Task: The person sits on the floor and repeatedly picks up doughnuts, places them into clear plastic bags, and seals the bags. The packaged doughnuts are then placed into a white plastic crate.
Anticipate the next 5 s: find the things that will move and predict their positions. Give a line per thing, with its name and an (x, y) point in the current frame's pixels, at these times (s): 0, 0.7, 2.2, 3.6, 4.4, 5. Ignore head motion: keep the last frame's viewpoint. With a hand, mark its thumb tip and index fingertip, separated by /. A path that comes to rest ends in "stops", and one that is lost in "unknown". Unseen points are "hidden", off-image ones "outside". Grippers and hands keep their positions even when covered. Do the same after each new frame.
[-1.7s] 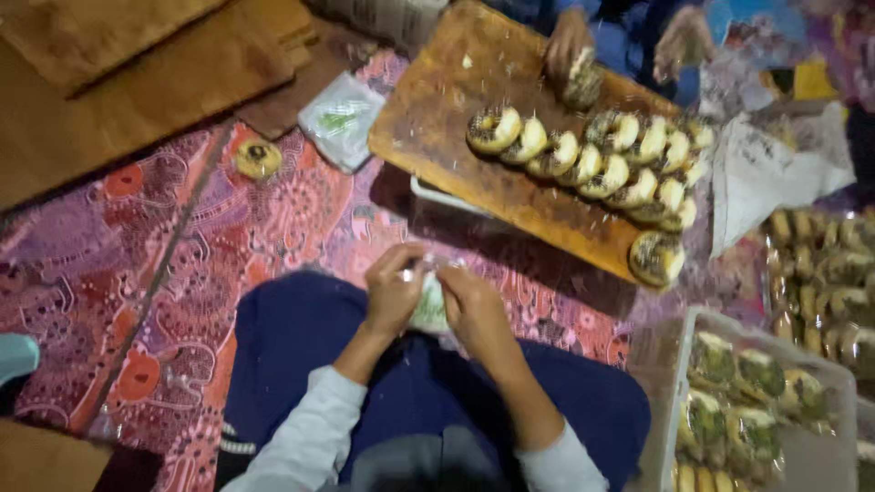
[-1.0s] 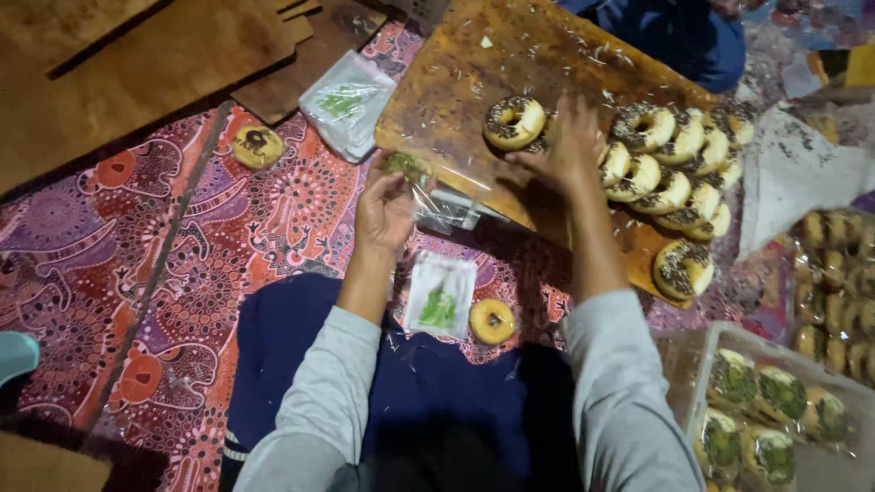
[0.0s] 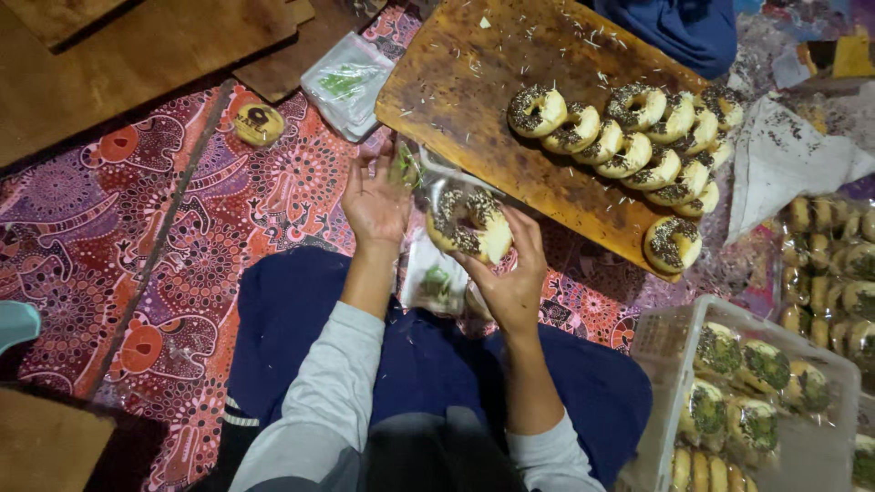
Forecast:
chocolate and cream doughnut: (468, 225) (481, 246) (319, 364) (320, 377) (293, 335) (296, 334)
clear plastic bag with green logo: (417, 174) (434, 200) (314, 362) (316, 374) (290, 336) (294, 334)
left hand: (351, 161)/(366, 152) (397, 183)/(396, 175) (306, 319)/(308, 308) (260, 346)/(290, 324) (252, 331)/(268, 337) (237, 340)/(247, 352)
right hand: (451, 252)/(496, 205) (470, 274)/(513, 228) (336, 340)/(337, 335) (346, 349)/(333, 321) (338, 309)/(329, 294) (340, 311)/(344, 312)

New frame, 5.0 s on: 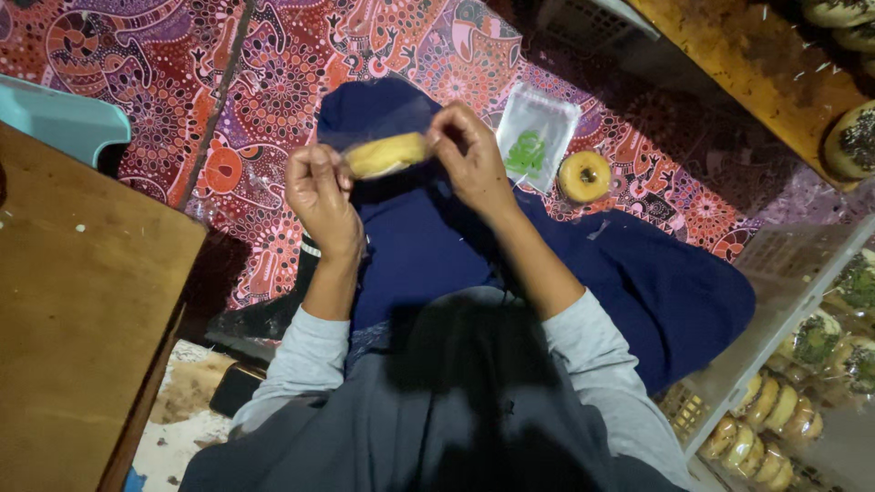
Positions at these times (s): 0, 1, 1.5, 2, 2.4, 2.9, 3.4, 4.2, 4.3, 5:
chocolate and cream doughnut: (387, 154) (607, 171) (620, 184) (846, 361) outside outside stops
clear plastic bag with green logo: (387, 153) (605, 175) (620, 184) (846, 361) outside outside stops
doughnut in clear wrapper: (584, 176) hidden hidden (793, 346) hidden hidden hidden hidden hidden hidden
clear plastic bag with green logo: (533, 137) (533, 137) (533, 137) (533, 137) (533, 137) (538, 123) (566, 109) outside outside outside
left hand: (323, 155)/(333, 170) (567, 162)/(562, 171) (604, 188)/(594, 158) (753, 378)/(818, 388) (565, 123)/(564, 113) (538, 110)/(541, 97) (587, 79)/(581, 17) outside outside outside
right hand: (431, 143)/(435, 145) (622, 164)/(620, 161) (641, 167)/(644, 159) outside/(870, 371) outside (791, 205)/(832, 194) (609, 78)/(611, 70) outside outside (630, 30)/outside

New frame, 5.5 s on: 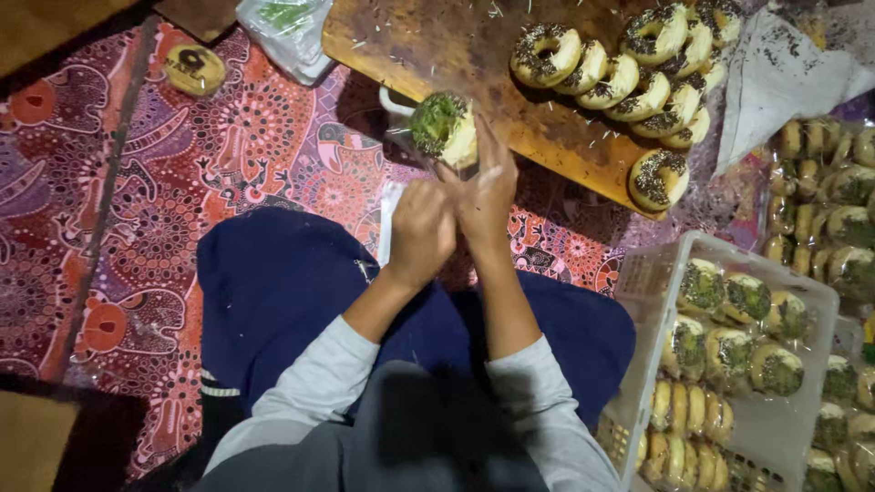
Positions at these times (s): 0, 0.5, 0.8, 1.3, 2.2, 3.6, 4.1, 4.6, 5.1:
chocolate and cream doughnut: (444, 130) (305, 303) (286, 327) (283, 308) (298, 289) (483, 233) stops
clear plastic bag with green logo: (442, 134) (311, 291) (292, 314) (292, 292) (299, 288) (483, 233) stops
chocolate and cream doughnut: (545, 55) (545, 55) (545, 55) (545, 55) (545, 55) (545, 55) (545, 55) (545, 55) (520, 132)
clear plastic bag with green logo: (414, 230) (414, 230) (414, 230) (414, 230) (414, 230) (436, 221) (473, 159) (468, 106) (416, 98)
left hand: (454, 200)/(453, 183) (283, 272)/(293, 266) (272, 289)/(273, 275) (272, 299)/(266, 279) (267, 294)/(268, 318) (420, 177)/(420, 169) (450, 175)/(448, 129) (436, 80)/(433, 70) (372, 89)/(404, 72)
right hand: (442, 168)/(477, 120) (326, 280)/(330, 268) (285, 301)/(274, 286) (353, 289)/(343, 250) (342, 277)/(355, 288) (466, 217)/(483, 189) (461, 197)/(483, 152) (531, 125)/(609, 46) (504, 164)/(545, 106)

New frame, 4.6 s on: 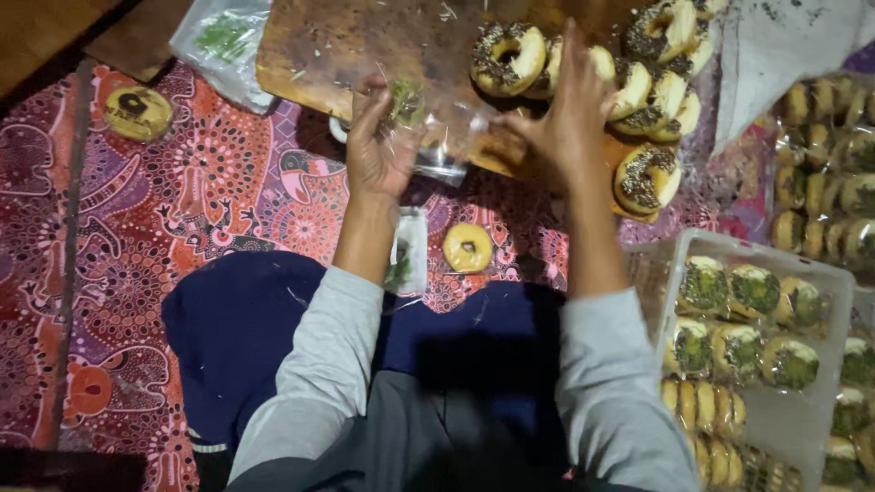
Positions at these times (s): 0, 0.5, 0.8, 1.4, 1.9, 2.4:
chocolate and cream doughnut: (507, 59) (477, 144) (411, 161) (392, 185) (282, 362) (278, 354)
clear plastic bag with green logo: (421, 120) (368, 118) (392, 142) (406, 185) (284, 347) (279, 341)
left hand: (382, 98)/(377, 87) (320, 116)/(351, 91) (339, 139)/(383, 98) (431, 254)/(429, 238) (242, 330)/(249, 320) (257, 328)/(260, 318)
right hand: (492, 129)/(560, 35) (466, 178)/(499, 111) (416, 201)/(445, 135) (415, 217)/(427, 167) (299, 330)/(295, 320) (281, 314)/(263, 293)

